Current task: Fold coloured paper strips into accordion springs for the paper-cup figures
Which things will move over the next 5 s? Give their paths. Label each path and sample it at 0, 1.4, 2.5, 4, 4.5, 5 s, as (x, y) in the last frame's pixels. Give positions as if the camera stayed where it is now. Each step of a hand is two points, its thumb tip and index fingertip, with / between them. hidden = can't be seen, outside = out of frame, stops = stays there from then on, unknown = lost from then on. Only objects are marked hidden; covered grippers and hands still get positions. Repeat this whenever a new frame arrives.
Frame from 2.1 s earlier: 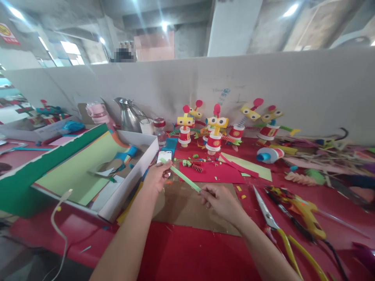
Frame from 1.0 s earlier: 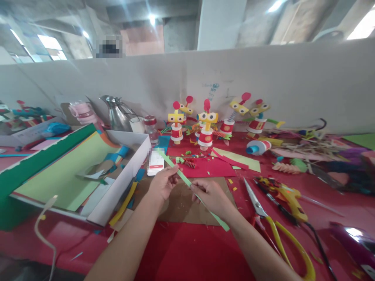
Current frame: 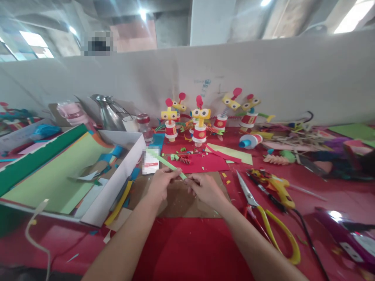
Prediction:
light green paper strip: (183, 176) (194, 180) (194, 186) (180, 181) (182, 183) (179, 187)
yellow hot glue gun: (278, 187) (278, 187) (278, 187) (279, 185) (291, 178) (230, 188)
left hand: (182, 170)/(179, 172) (192, 176)/(194, 171) (200, 191)/(193, 192) (180, 180)/(183, 177) (189, 181)/(189, 181) (189, 185)/(186, 185)
right hand: (187, 180)/(188, 188) (201, 164)/(200, 171) (224, 156)/(226, 158) (277, 181)/(275, 179) (279, 185)/(285, 186) (226, 196)/(232, 200)

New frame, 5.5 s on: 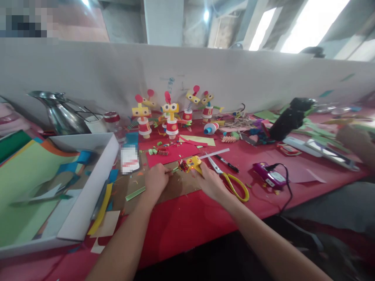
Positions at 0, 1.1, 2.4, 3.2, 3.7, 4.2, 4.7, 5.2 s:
light green paper strip: (161, 178) (160, 178) (164, 165) (159, 166) (157, 168) (171, 152) (168, 163) (167, 172)
yellow hot glue gun: (192, 163) (190, 163) (241, 151) (241, 151) (241, 151) (241, 151) (237, 147) (233, 149)
left hand: (170, 173)/(170, 171) (170, 173)/(169, 171) (163, 163)/(167, 166) (165, 162)/(165, 166) (162, 165)/(164, 168) (166, 159)/(168, 157) unknown
right hand: (193, 170)/(195, 169) (192, 169)/(194, 166) (174, 160)/(172, 161) (200, 144)/(197, 146) (200, 144)/(196, 145) (177, 160)/(172, 165) (224, 150)/(225, 148) unknown

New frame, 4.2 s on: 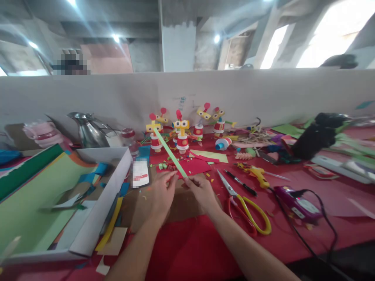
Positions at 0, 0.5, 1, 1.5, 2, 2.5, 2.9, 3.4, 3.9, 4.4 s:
light green paper strip: (180, 169) (178, 180) (176, 189) stops
yellow hot glue gun: (257, 174) (253, 168) (248, 171) (240, 174) (209, 188) (200, 188) (205, 182) (214, 175) (223, 169) (224, 168)
right hand: (186, 178)/(182, 182) (238, 170)/(240, 167) unknown

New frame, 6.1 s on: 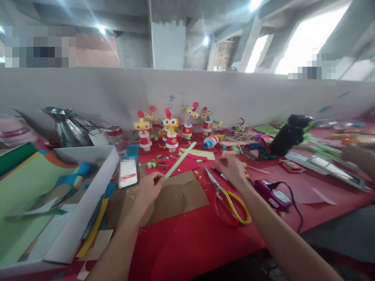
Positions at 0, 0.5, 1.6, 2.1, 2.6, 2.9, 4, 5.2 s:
light green paper strip: (165, 177) (177, 173) (175, 170) (166, 179) (155, 169) (159, 175) (171, 167) (171, 170)
left hand: (163, 178)/(165, 179) (167, 178)/(169, 179) (164, 178)/(168, 172) (163, 178)/(162, 184) (161, 171)/(155, 167) (148, 167)/(147, 166) (145, 168)/(142, 170) (148, 177)/(150, 171)

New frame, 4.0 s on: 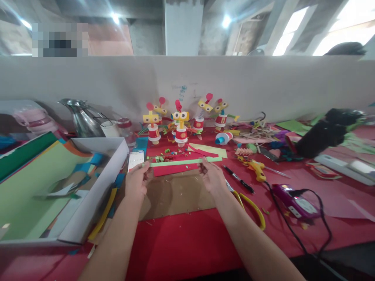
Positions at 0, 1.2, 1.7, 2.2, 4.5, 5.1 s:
light green paper strip: (179, 162) (179, 166) (185, 168) stops
light green paper sheet: (36, 186) (36, 186) (36, 186) hidden hidden (153, 221)
left hand: (153, 163)/(149, 163) (155, 171)/(158, 166) (152, 175)/(153, 171) unknown
right hand: (202, 156)/(204, 160) (201, 162)/(199, 158) (180, 179)/(180, 169) (180, 179)/(175, 176) (231, 267)/(207, 213) (193, 233)/(192, 202)

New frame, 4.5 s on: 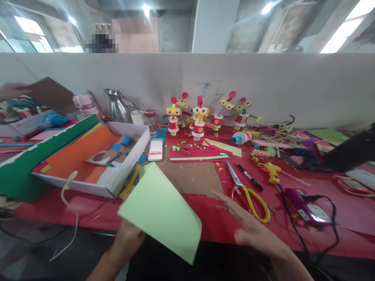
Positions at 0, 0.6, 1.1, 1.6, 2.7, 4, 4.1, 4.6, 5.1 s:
light green paper sheet: hidden (173, 186) (98, 146) (96, 159) stops
orange paper sheet: (79, 155) (79, 155) (79, 155) (79, 155) (47, 109) (183, 216) (182, 219) (184, 215) (182, 196)
right hand: (230, 231)/(215, 193) (201, 204)/(204, 181) (197, 204)/(197, 185) (196, 205)/(193, 192) (197, 205)/(190, 199) (250, 251)/(224, 227) (248, 249)/(225, 235) (233, 239)/(212, 227) (217, 198)/(218, 184)

